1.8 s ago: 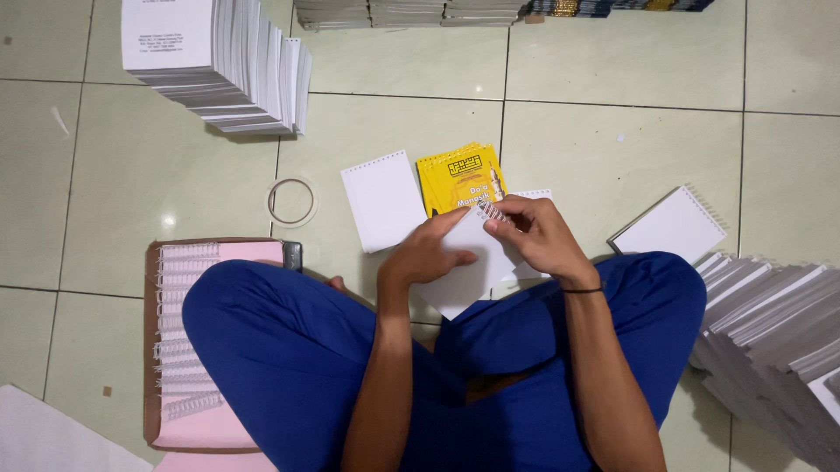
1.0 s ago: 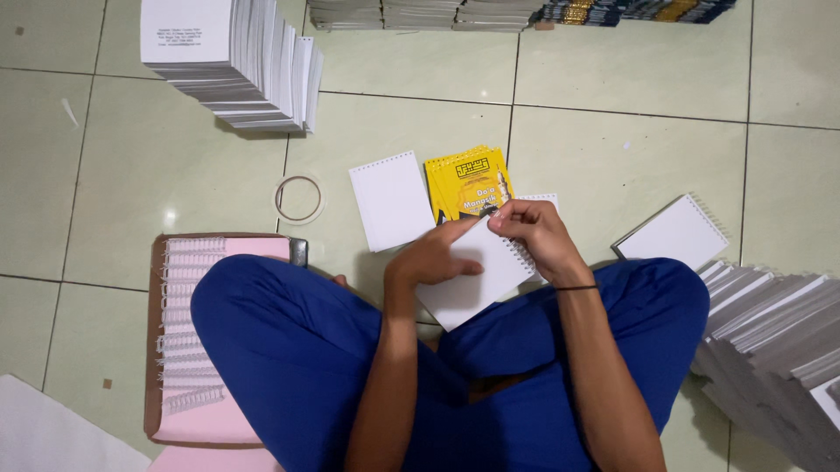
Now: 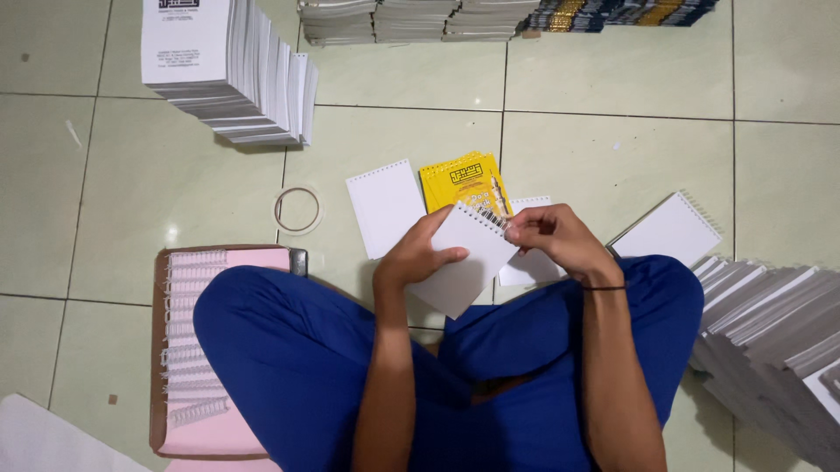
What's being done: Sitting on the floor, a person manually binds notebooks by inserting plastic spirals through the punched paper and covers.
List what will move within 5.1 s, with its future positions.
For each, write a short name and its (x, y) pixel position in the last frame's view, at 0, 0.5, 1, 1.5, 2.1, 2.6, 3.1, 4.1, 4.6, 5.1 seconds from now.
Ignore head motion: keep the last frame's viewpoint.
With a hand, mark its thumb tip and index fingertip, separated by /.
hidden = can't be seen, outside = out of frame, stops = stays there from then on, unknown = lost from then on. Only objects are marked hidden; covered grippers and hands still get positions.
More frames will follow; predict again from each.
white punched notebook: (459, 261) (455, 256) (454, 253) (458, 253) (461, 255) (471, 242) (457, 282) (466, 284) (459, 293) (459, 289)
white binding spiral: (488, 218) (482, 212) (479, 210) (482, 207) (485, 212) (492, 232) (471, 298) (477, 292) (471, 309) (475, 303)
left hand: (474, 244)/(455, 204) (468, 243)/(454, 201) (466, 241)/(451, 198) (464, 240)/(455, 204) (463, 242)/(461, 214) (467, 248)/(472, 223) (423, 266)/(474, 273) (449, 286)/(474, 273) (436, 276)/(470, 274) (445, 272)/(476, 277)
right hand: (504, 236)/(506, 234) (500, 232)/(499, 229) (507, 232)/(505, 229) (505, 236)/(508, 218) (508, 233)/(513, 220) (512, 243)/(528, 228) (495, 285)/(507, 283) (468, 290)/(481, 287) (460, 300)/(474, 303) (470, 291)/(483, 297)

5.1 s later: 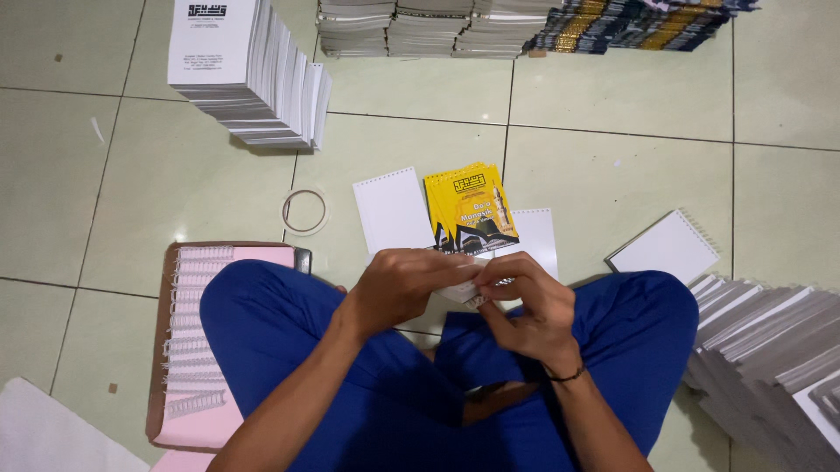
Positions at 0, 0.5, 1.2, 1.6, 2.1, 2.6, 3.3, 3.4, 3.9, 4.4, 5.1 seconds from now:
left hand: (447, 271)/(477, 276) (444, 272)/(474, 274) (446, 267)/(479, 269) (448, 276)/(475, 271) (448, 270)/(478, 270) (445, 269)/(475, 268) (446, 269)/(477, 270) (443, 269)/(473, 271) (433, 272)/(467, 267) (439, 277)/(461, 267) (441, 277)/(471, 273)
right hand: (469, 287)/(481, 294) (480, 282)/(487, 284) (478, 284)/(485, 288) (486, 274)/(494, 280) (481, 277)/(490, 291) (491, 274)/(496, 276) (489, 274)/(501, 280) (486, 273)/(499, 276) (492, 275)/(502, 269) (488, 278)/(503, 266) (486, 287)/(498, 280)

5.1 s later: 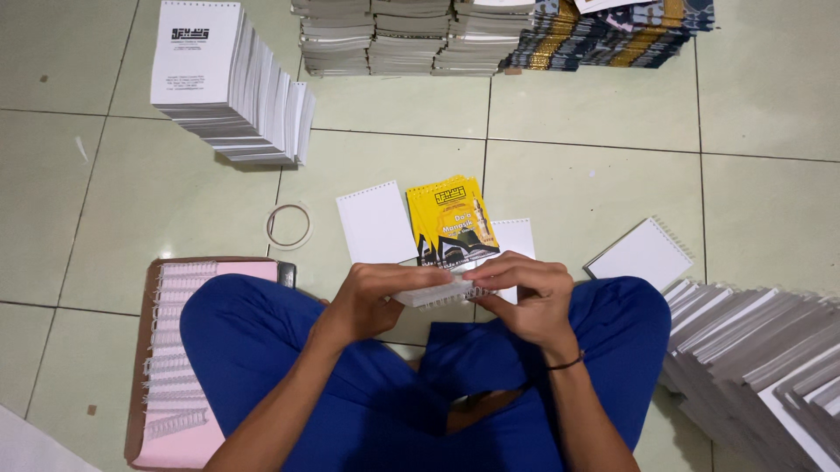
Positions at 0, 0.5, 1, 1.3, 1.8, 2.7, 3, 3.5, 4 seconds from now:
white punched notebook: (436, 291) (433, 288) (439, 285) (440, 295) (446, 270) (422, 293) (422, 292) (434, 288) (436, 281)
white binding spiral: (449, 299) (445, 295) (448, 293) (452, 303) (453, 272) (396, 267) (395, 265) (400, 256) (411, 246)
left hand: (421, 286)/(449, 280) (429, 282)/(452, 277) (429, 284)/(452, 277) (436, 290)/(460, 283) (436, 281)/(435, 258) (414, 284)/(404, 266) (410, 282)/(400, 265) (422, 267)/(418, 250) (425, 253)/(417, 240)
right hand: (464, 294)/(476, 287) (461, 297)/(471, 286) (455, 296)/(464, 288) (448, 310)/(459, 297) (452, 277)/(455, 278) (437, 291)/(452, 292) (437, 291)/(454, 293) (445, 286)/(462, 287) (449, 281)/(464, 284)

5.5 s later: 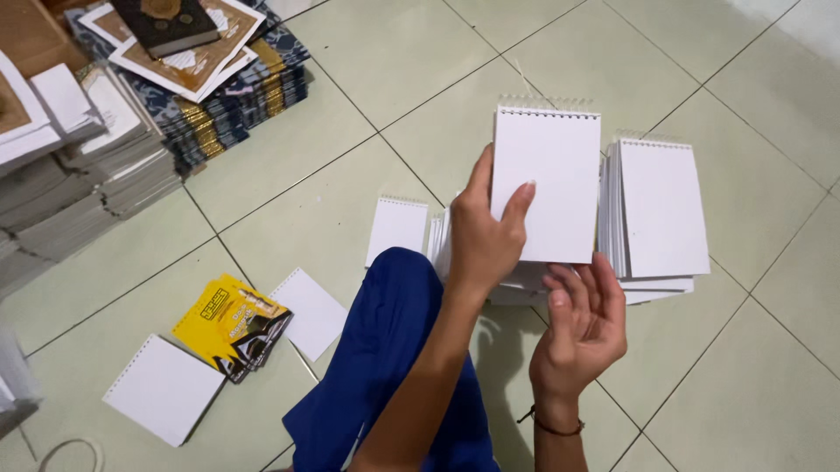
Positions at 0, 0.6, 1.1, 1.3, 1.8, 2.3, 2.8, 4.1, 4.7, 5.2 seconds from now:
white punched notebook: (546, 186) (394, 206) (401, 218) (412, 218) (404, 224) stops
white binding spiral: (549, 108) (393, 159) (400, 195) stops
block of punched pages with black logo: outside outside outside outside outside outside outside outside (121, 347) (216, 314)
left hand: (525, 184)/(517, 151) (379, 207)/(365, 182) (395, 235)/(370, 209) (394, 238)/(387, 222) (272, 371)/(265, 355) outside outside outside (104, 361)/(86, 364) (213, 328)/(177, 321)
right hand: (560, 289)/(596, 258) (381, 282)/(409, 234) (397, 230)/(406, 226) (409, 235)/(417, 231) (309, 264)/(305, 240) outside outside outside (173, 385)/(119, 370) (218, 326)/(219, 305)

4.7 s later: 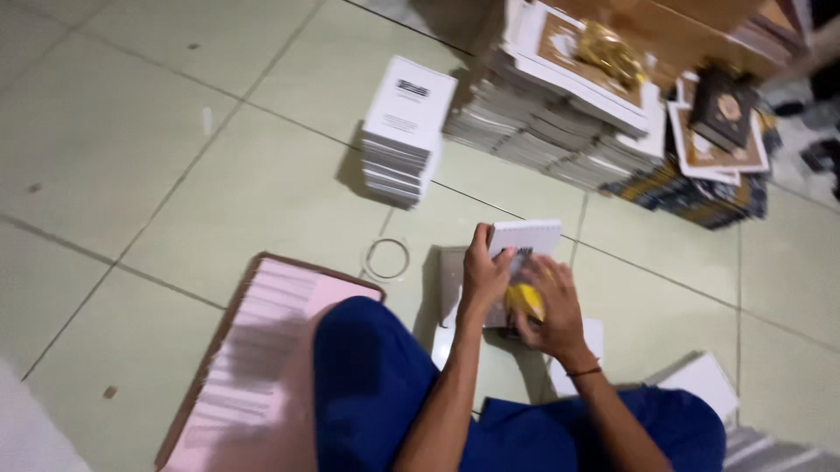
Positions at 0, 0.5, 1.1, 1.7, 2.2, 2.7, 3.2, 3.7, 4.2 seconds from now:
block of punched pages with black logo: (522, 252) (556, 290) (516, 260) (487, 241) (502, 274) (504, 268) (435, 226) (430, 225) (455, 236)
yellow printed cover: (525, 302) (525, 302) (525, 302) (546, 299) (555, 282) (507, 268) (438, 223) (433, 221) (460, 233)
blank white punched sheet: (459, 286) (459, 286) (459, 286) (459, 286) (459, 286) (459, 286) (459, 286) (466, 286) (554, 277)
left hand: (513, 250)/(498, 238) (558, 300)/(532, 265) (524, 256)/(487, 231) (491, 235)/(472, 219) (521, 270)/(510, 255) (520, 259)/(497, 245) (436, 216)/(408, 216) (428, 211)/(404, 215) (466, 219)/(437, 212)
right hand: (515, 304)/(524, 268) (553, 299)/(563, 289) (570, 287)/(581, 282) (564, 298)/(563, 308) (570, 275)/(568, 292) (540, 276)/(541, 283) (481, 296)/(501, 285) (475, 297)/(494, 289) (568, 288)/(566, 300)

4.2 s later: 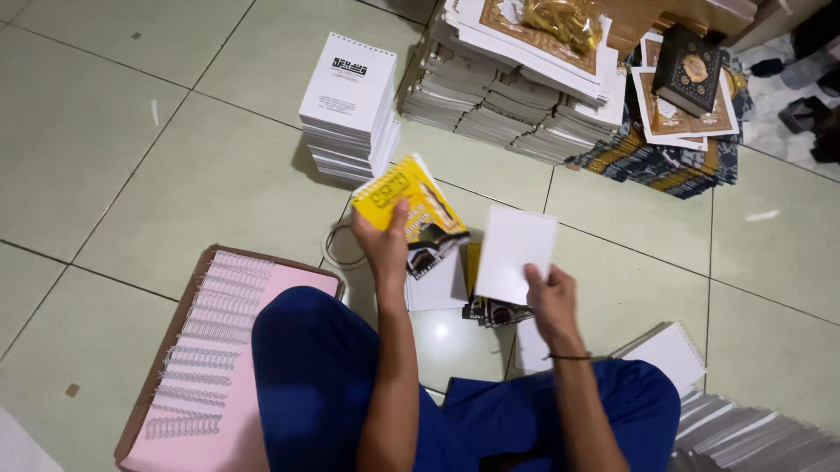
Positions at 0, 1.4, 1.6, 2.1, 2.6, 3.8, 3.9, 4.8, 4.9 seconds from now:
block of punched pages with black logo: (408, 219) (537, 271) (536, 271) (533, 270) (529, 272) (512, 248) (483, 231) outside outside
blank white punched sheet: (516, 256) (627, 244) (619, 248) (600, 262) (589, 272) (567, 244) (524, 237) outside outside
left hand: (414, 201)/(387, 195) (540, 252)/(530, 250) (539, 253)/(533, 256) (539, 267)/(527, 262) (533, 279)/(515, 262) (513, 242)/(480, 210) (489, 226)/(457, 194) outside outside
right hand: (532, 266)/(530, 278) (525, 282)/(546, 271) (523, 283)/(542, 274) (521, 287)/(532, 274) (518, 282)/(530, 271) (578, 269)/(564, 251) (572, 276)/(560, 260) (173, 457)/(165, 438) (172, 454)/(168, 431)

